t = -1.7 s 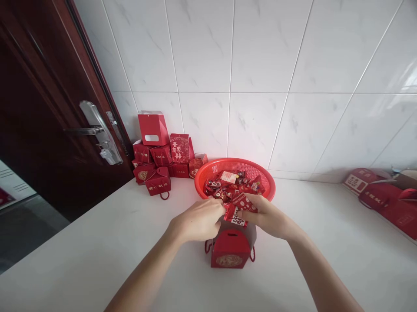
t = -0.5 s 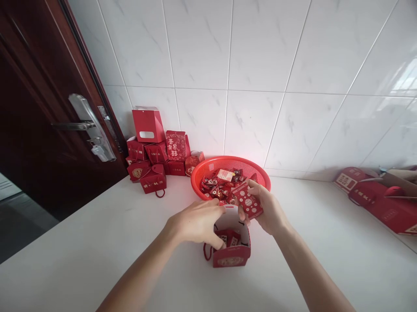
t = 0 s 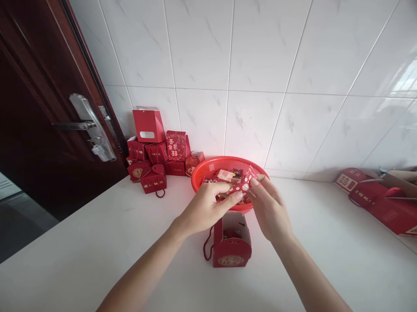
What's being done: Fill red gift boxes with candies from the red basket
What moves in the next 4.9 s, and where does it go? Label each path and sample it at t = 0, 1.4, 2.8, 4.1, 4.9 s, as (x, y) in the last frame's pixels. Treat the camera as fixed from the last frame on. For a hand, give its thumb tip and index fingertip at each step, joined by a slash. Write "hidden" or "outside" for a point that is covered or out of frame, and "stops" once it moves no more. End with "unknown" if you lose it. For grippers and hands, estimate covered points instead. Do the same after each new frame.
red snack packet with white dots: (244, 183) (236, 192) (244, 189) (235, 193) (235, 223)
left hand: (243, 192)/(231, 208) (239, 198)/(231, 205) (229, 185)/(240, 182) (233, 180)/(232, 177) (223, 231)/(221, 230)
right hand: (251, 178)/(249, 184) (244, 186)/(243, 197) (249, 190)/(235, 183) (240, 203)/(231, 184) (239, 211)/(245, 224)

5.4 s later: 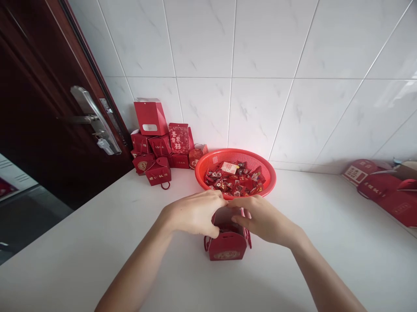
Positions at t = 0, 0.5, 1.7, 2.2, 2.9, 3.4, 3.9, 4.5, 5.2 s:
red gift box with rope handles: (227, 238) (233, 239) (230, 240) (231, 241) (233, 240) (236, 246) (237, 245) (238, 244) (244, 240)
right hand: (239, 217)/(229, 223) (252, 225)/(249, 223) unknown

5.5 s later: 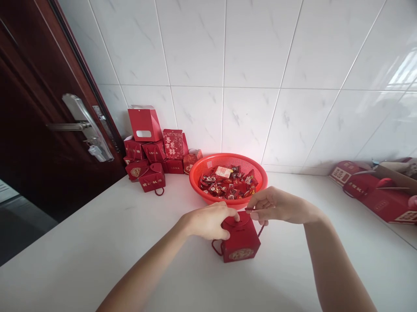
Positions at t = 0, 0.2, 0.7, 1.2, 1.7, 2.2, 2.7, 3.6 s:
red gift box with rope handles: (240, 238) (242, 239) (247, 234) (250, 233) (255, 230) (257, 236) (268, 224) (291, 218)
left hand: (226, 238)/(238, 224) (224, 231)/(239, 222) (239, 205)/(249, 193) (250, 215)/(261, 194) (252, 221)/(249, 207) (253, 231)/(248, 229) (266, 229)/(251, 195) (252, 273)/(266, 264)
right hand: (250, 221)/(247, 221) (250, 218)/(246, 218) (247, 205)/(245, 206) (251, 207)/(250, 201) (257, 205)/(251, 199) (258, 210)/(258, 202) (279, 195)/(280, 193) (313, 192)/(317, 189)

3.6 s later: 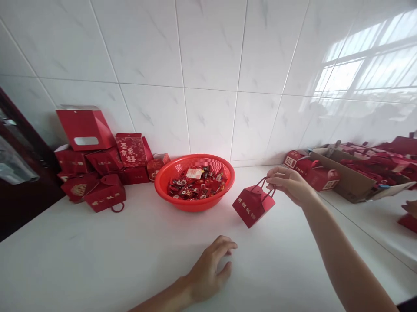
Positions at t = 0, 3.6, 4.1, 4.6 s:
red gift box with rope handles: (253, 205) hidden hidden (322, 191)
red gift box with rope handles: (106, 195) (103, 195) (134, 240) (211, 254)
left hand: (228, 265)/(239, 252) (92, 185)/(87, 181) (138, 194)/(139, 196) (201, 222)/(209, 220)

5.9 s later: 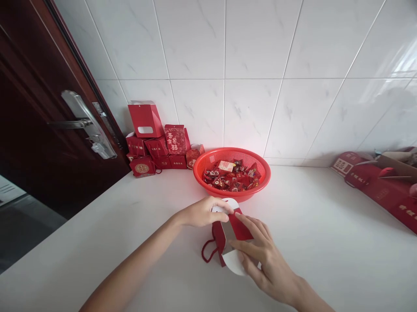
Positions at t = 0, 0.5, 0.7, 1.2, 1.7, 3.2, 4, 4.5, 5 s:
red gift box with rope handles: (231, 237) (230, 230) stops
dark red candy packet: hidden hidden hidden hidden hidden (276, 200) (270, 207) stops
left hand: (228, 218)/(235, 216) (217, 244)/(233, 197) (214, 250)/(231, 200) (213, 243)/(229, 199) (213, 201)/(219, 188) (226, 174)/(229, 175) (211, 186)/(218, 182) (224, 173)/(231, 172) (224, 174)/(227, 174)
right hand: (243, 252)/(226, 243) (243, 239)/(250, 207) (242, 242)/(247, 212) (242, 237)/(247, 208) (262, 221)/(258, 205) (271, 196)/(263, 199) (266, 203)/(258, 210) stops

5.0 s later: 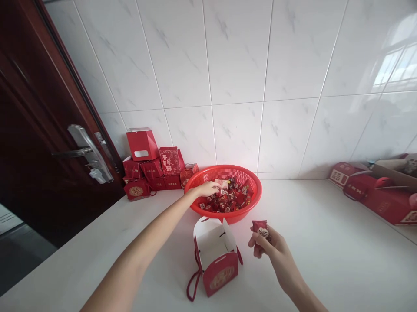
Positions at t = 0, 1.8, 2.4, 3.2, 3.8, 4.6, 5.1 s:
bright red candy packet: hidden hidden hidden hidden (270, 220) (262, 234) (262, 234)
right hand: (254, 228)/(251, 235) (263, 221)/(255, 223) (263, 222)/(254, 226) (259, 225)/(251, 229) (270, 219)/(259, 221) (261, 225)/(255, 227) (262, 225)/(255, 229)

